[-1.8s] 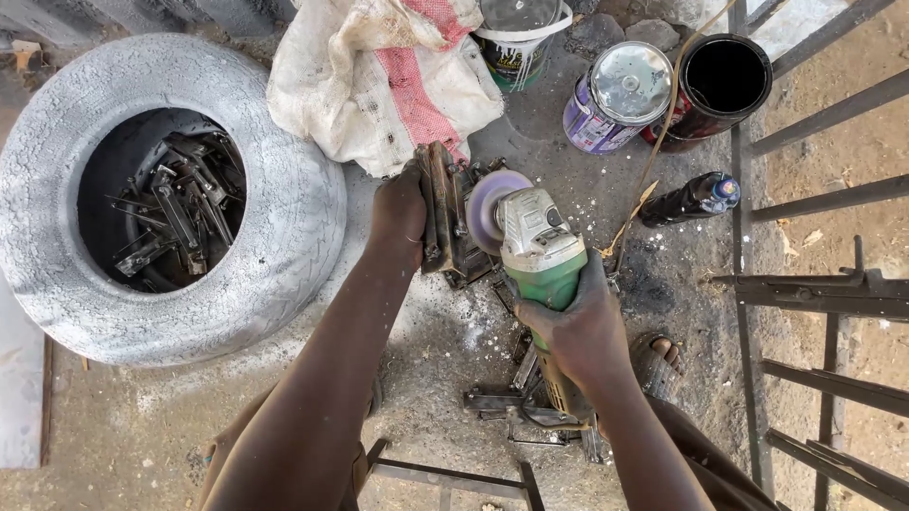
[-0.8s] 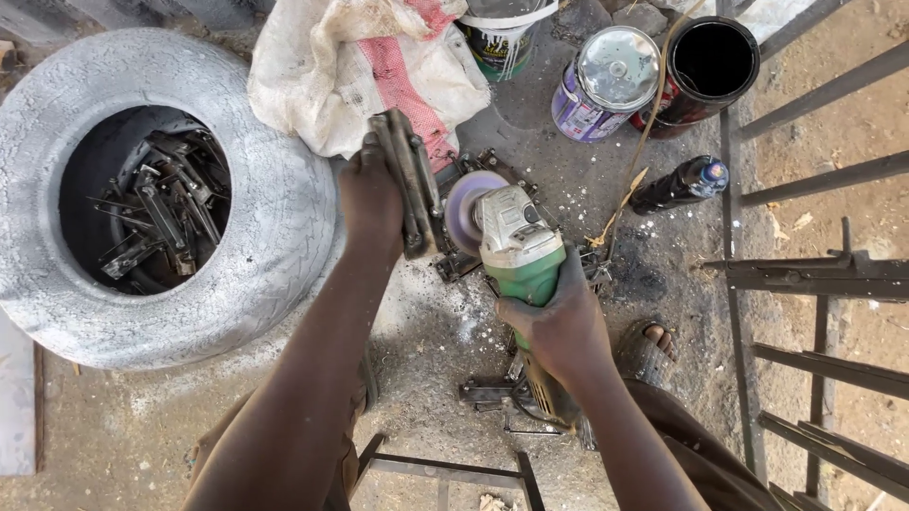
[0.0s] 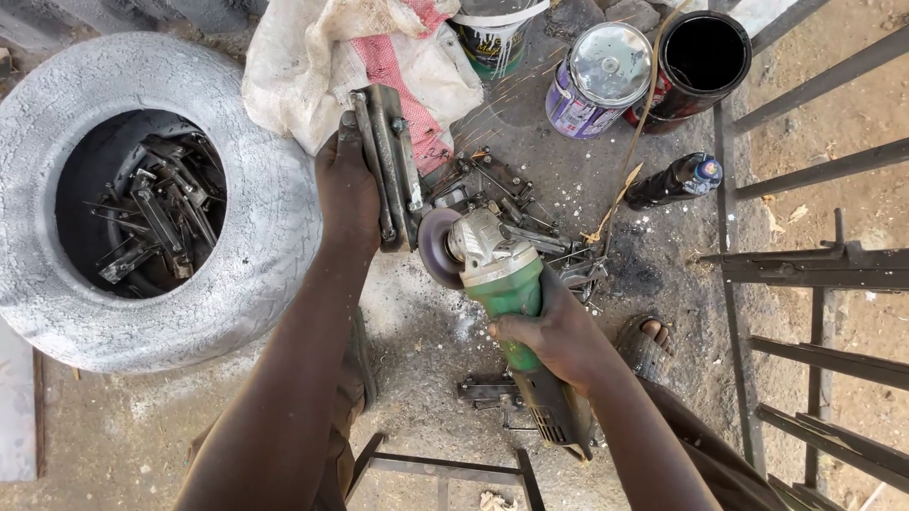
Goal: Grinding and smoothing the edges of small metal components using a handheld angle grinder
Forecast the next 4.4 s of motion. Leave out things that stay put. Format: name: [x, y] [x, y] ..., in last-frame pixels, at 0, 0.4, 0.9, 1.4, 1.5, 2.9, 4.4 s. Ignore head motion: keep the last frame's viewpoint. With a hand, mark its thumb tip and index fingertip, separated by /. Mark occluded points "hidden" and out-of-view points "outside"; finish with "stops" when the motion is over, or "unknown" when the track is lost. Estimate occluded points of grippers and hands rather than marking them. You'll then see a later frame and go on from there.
green angle grinder: [506, 290] [502, 295] [504, 292] [504, 292] [502, 294] [554, 260] [571, 255]
metal bracket with rods: [388, 168] [379, 165] [383, 166] [384, 167] [381, 167] [451, 224] [454, 237]
left hand: [354, 107]/[390, 136] [341, 106]/[375, 134] [346, 110]/[379, 138] [348, 112]/[381, 138] [345, 111]/[379, 141] [451, 177]/[466, 195] [480, 180]/[489, 197]
right hand: [486, 331]/[500, 286] [483, 337]/[498, 287] [482, 337]/[498, 282] [484, 336]/[499, 282] [486, 340]/[499, 284] [508, 287]/[544, 248] [536, 278]/[581, 238]

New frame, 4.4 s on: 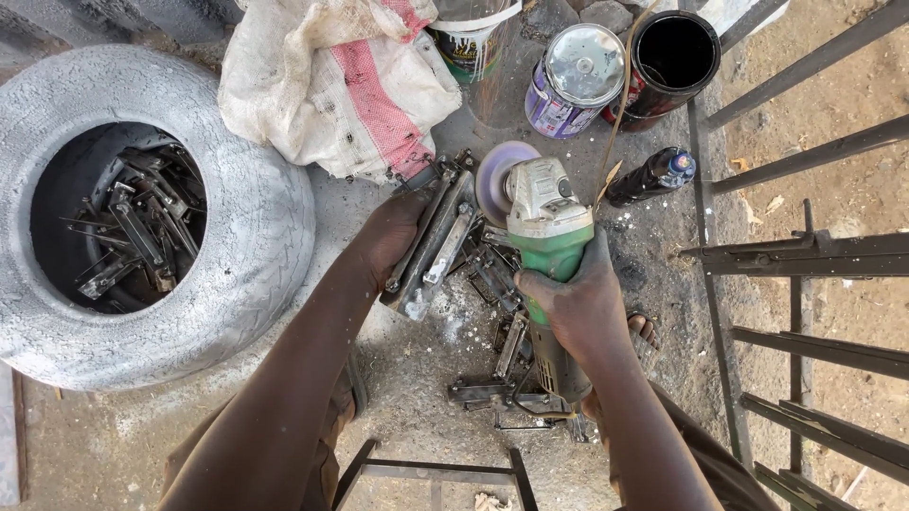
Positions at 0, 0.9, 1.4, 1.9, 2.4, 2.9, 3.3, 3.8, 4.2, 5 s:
green angle grinder: [550, 253] [514, 271] [517, 270] [513, 276] [512, 275] [510, 279] [517, 281] [524, 278] [518, 284] [565, 246]
metal bracket with rods: [433, 238] [411, 203] [417, 204] [414, 209] [416, 208] [413, 207] [415, 210] [407, 222] [412, 226] [449, 220]
left hand: [457, 182]/[466, 198] [409, 140]/[425, 179] [413, 143]/[429, 178] [416, 140]/[424, 183] [414, 145]/[427, 182] [411, 147]/[427, 179] [409, 150]/[427, 178] [412, 166]/[418, 198] [412, 171]/[422, 201] [443, 240]/[450, 196]
right hand: [515, 277]/[559, 236] [486, 315]/[506, 265] [483, 311]/[506, 271] [481, 310]/[501, 273] [480, 308]/[502, 273] [480, 314]/[502, 277] [486, 314]/[505, 282] [505, 313]/[509, 284] [496, 318]/[506, 284] [519, 258]/[561, 237]

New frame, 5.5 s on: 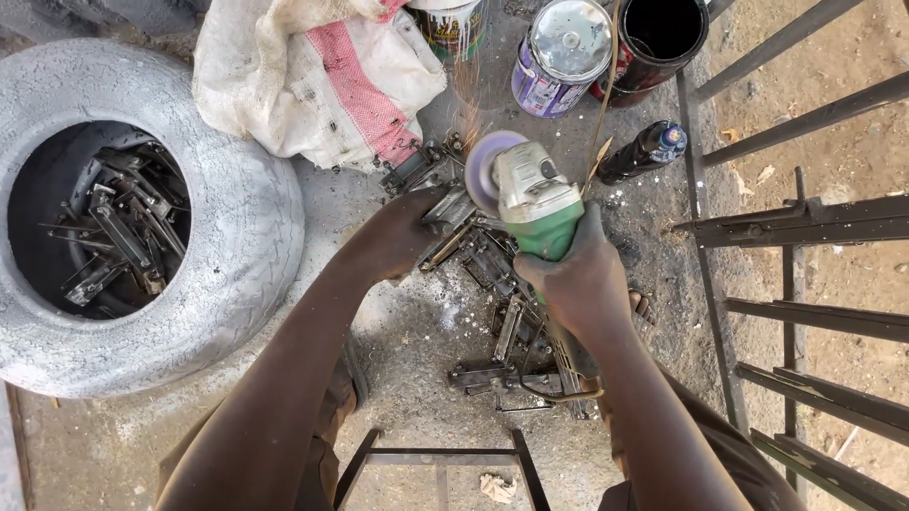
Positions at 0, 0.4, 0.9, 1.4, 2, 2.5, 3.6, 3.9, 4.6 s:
green angle grinder: [545, 231] [553, 230] [553, 225] [535, 231] [567, 218] [504, 253] [502, 260] stops
metal bracket with rods: [449, 220] [450, 219] [448, 215] [446, 230] [445, 206] [384, 177] [380, 171] [359, 164] [368, 158]
left hand: [449, 232]/[455, 195] [448, 229]/[454, 198] [445, 231]/[451, 201] [452, 238]/[454, 209] [444, 218]/[444, 195] [382, 156]/[370, 167] [371, 153]/[362, 165] [351, 140]/[347, 158] [364, 141]/[357, 149]
right hand: [519, 263]/[561, 223] [527, 259]/[570, 219] [529, 257]/[574, 219] [523, 265]/[560, 221] [535, 245]/[585, 214] [489, 282]/[528, 233] [488, 296]/[518, 250] [489, 299]/[519, 252] [482, 300]/[511, 253]

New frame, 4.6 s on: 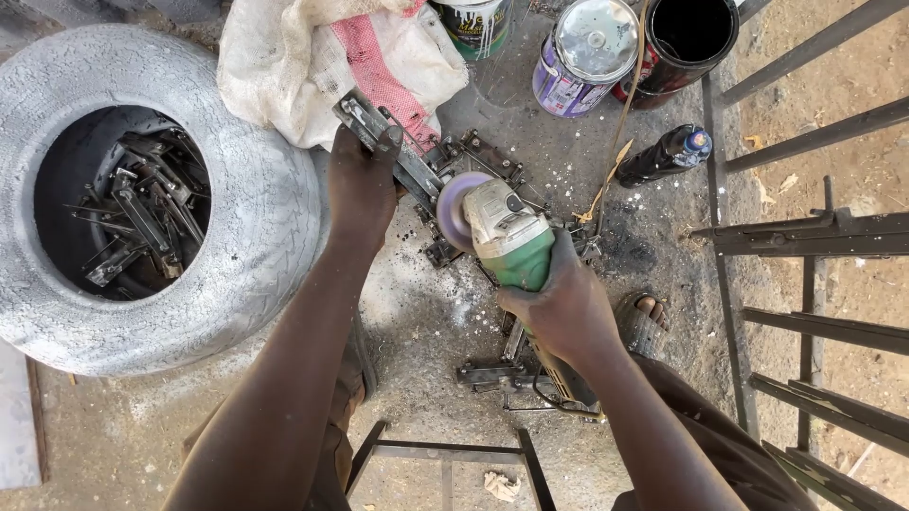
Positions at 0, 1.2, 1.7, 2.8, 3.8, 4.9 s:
green angle grinder: [518, 257] [507, 271] [518, 265] [513, 271] [568, 240] [771, 258]
metal bracket with rods: [392, 150] [388, 142] [388, 143] [390, 155] [134, 243] [134, 243]
metal bracket with rods: [514, 339] [514, 339] [514, 339] [514, 339] [514, 339] [534, 305]
left hand: [389, 133]/[381, 141] [384, 123]/[377, 127] [383, 125]/[376, 134] [380, 133]/[378, 150] [291, 113]/[311, 128] [525, 314]/[520, 331]
right hand: [500, 297]/[532, 252] [489, 309]/[519, 250] [497, 305]/[531, 253] [494, 310]/[528, 260] [537, 257]/[560, 223] [715, 286]/[780, 238]

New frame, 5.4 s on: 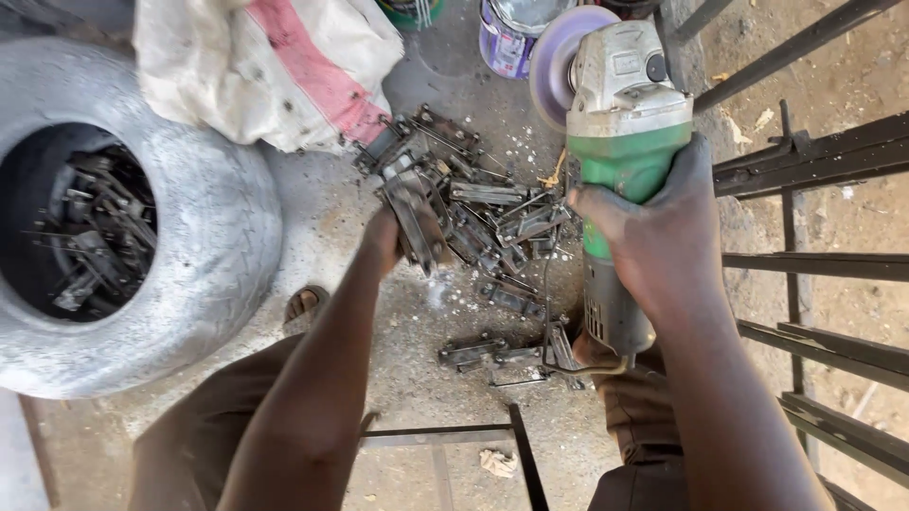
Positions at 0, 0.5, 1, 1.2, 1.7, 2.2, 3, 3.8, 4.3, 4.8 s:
green angle grinder: [625, 168] [547, 164] [473, 137] [462, 150] [452, 177] [437, 183] [390, 211] [397, 212] stops
metal bracket with rods: [413, 220] [78, 210] [69, 85] outside [99, 120] [152, 132] [225, 153] [246, 168] [237, 149] [242, 151]
left hand: [416, 213]/[429, 222] [102, 138]/[195, 102] [147, 86]/[182, 50] [57, 61]/[177, 50] [153, 66]/[263, 87] [230, 84]/[270, 111] [278, 124]/[318, 138] [292, 131]/[324, 143] [288, 127]/[317, 137] [291, 128]/[315, 137]
right hand: [570, 197]/[634, 142] [494, 180]/[552, 149] [438, 158]/[472, 132] [431, 174]/[463, 146] [414, 198]/[452, 175] [386, 216]/[435, 187] [359, 263]/[387, 199] [370, 264]/[396, 198] [375, 266]/[397, 197] [362, 257]/[395, 189]

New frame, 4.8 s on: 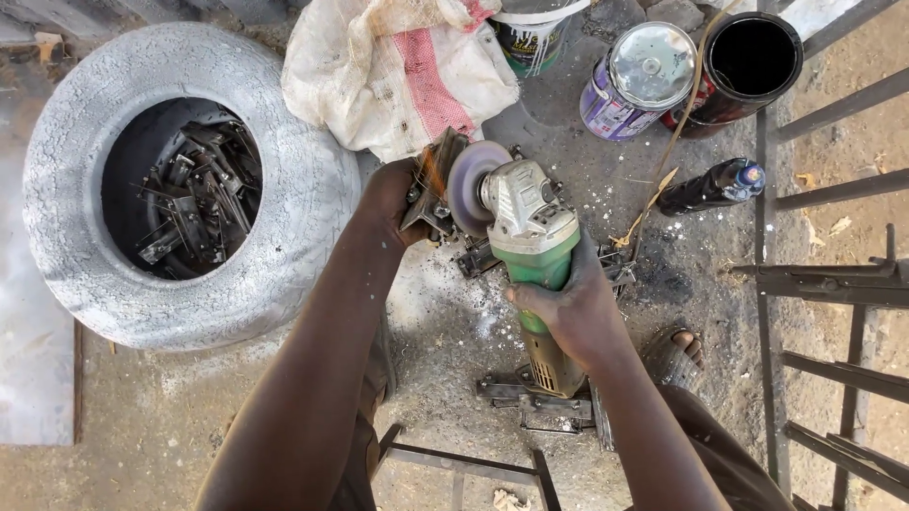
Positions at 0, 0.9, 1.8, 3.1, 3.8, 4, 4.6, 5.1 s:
green angle grinder: [537, 255] [541, 265] [534, 266] [540, 258] [535, 263] [537, 263] [534, 266] [529, 275]
metal bracket with rods: [433, 185] [433, 206] [433, 194] [435, 194] [424, 167] [428, 151] [412, 140] [411, 140]
left hand: [429, 155]/[446, 166] [437, 158]/[450, 164] [441, 171]/[449, 174] [438, 162]/[447, 166] [398, 131]/[412, 129] [399, 123]/[419, 117] [374, 106]/[404, 118] [377, 101]/[400, 121]
right hand: [498, 294]/[535, 238] [511, 302]/[549, 241] [498, 297]/[534, 235] [519, 299]/[547, 237] [502, 300]/[541, 245] [510, 298]/[549, 244] [505, 304]/[536, 249] [499, 316]/[534, 246]

